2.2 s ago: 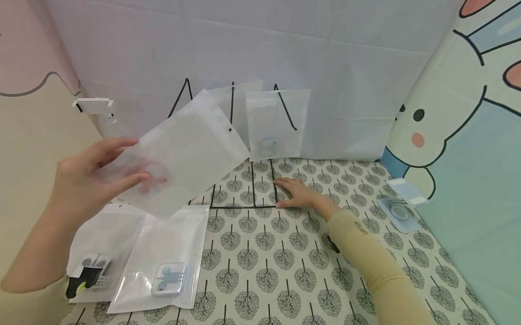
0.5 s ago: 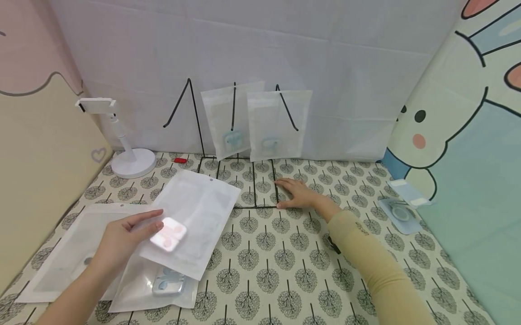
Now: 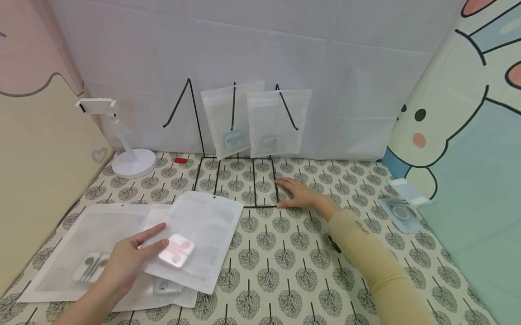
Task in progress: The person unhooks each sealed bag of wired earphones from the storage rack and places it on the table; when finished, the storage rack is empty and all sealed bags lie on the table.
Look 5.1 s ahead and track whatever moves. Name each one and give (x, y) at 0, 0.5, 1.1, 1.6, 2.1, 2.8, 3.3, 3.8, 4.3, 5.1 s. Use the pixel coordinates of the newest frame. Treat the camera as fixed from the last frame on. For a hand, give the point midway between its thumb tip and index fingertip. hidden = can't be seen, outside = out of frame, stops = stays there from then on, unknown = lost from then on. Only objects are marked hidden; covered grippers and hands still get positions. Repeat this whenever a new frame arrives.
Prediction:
sealed bag with pink earphones: (198, 240) (214, 256) (231, 256) (239, 258) (243, 260) stops
left hand: (166, 234) (184, 248) (202, 262) (213, 270) (215, 279) (195, 189) (197, 176) (196, 185) (197, 187) unknown

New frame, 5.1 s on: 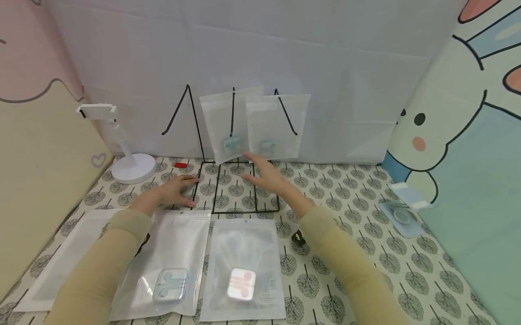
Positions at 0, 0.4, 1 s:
right hand: (241, 163) (235, 149) (249, 135)

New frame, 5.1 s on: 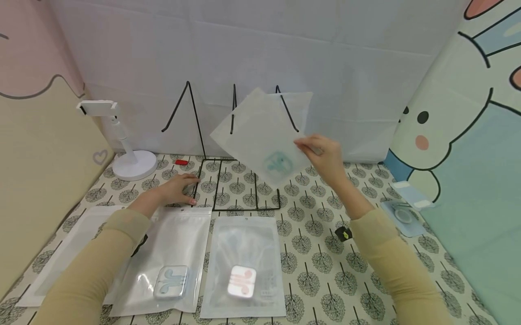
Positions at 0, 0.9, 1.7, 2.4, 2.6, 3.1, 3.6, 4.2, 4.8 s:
sealed bag with teal earphones: (263, 137) (268, 142) (270, 149) (272, 154) (275, 151) (300, 150) (335, 157) (358, 184) (341, 217)
right hand: (295, 145) (302, 159) (309, 164) (313, 169) (318, 168) (340, 173) (373, 185) (391, 209) (371, 231)

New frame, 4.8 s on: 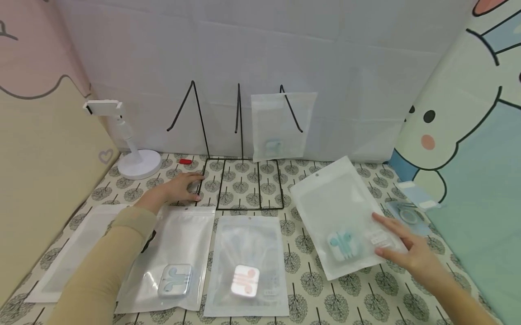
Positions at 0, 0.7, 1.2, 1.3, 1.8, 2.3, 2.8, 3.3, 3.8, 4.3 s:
sealed bag with teal earphones: (345, 218) (332, 238) (336, 243) (335, 244) (325, 255) (323, 260) stops
right hand: (375, 231) (359, 244) (356, 243) (354, 244) (340, 253) (337, 264) (339, 242) (330, 182) (323, 143) (312, 128)

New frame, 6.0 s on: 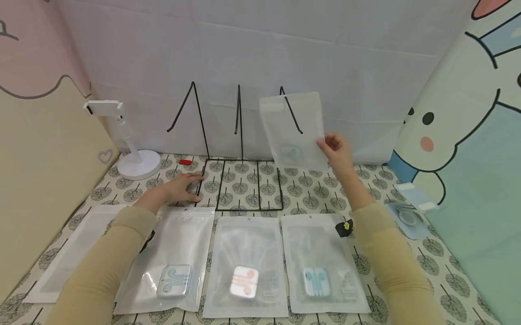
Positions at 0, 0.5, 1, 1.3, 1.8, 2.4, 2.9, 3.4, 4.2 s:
sealed bag with pale blue earphones: (295, 131) (306, 132) (314, 137) (318, 141) (324, 145) (338, 152) (365, 137) (374, 128) (334, 154)
right hand: (317, 140) (333, 136) (346, 136) (347, 139) (354, 142) (369, 151) (402, 148) (402, 147) (356, 163)

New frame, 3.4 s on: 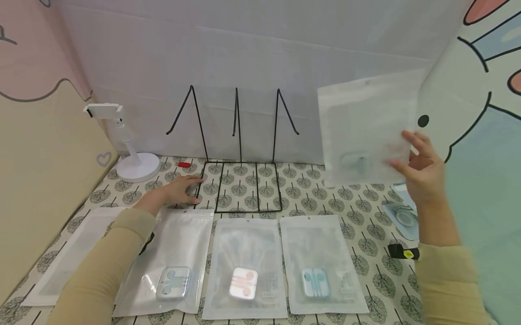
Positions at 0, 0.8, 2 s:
sealed bag with pale blue earphones: (370, 130) (331, 156) (315, 182)
right hand: (397, 148) (354, 165) (331, 184)

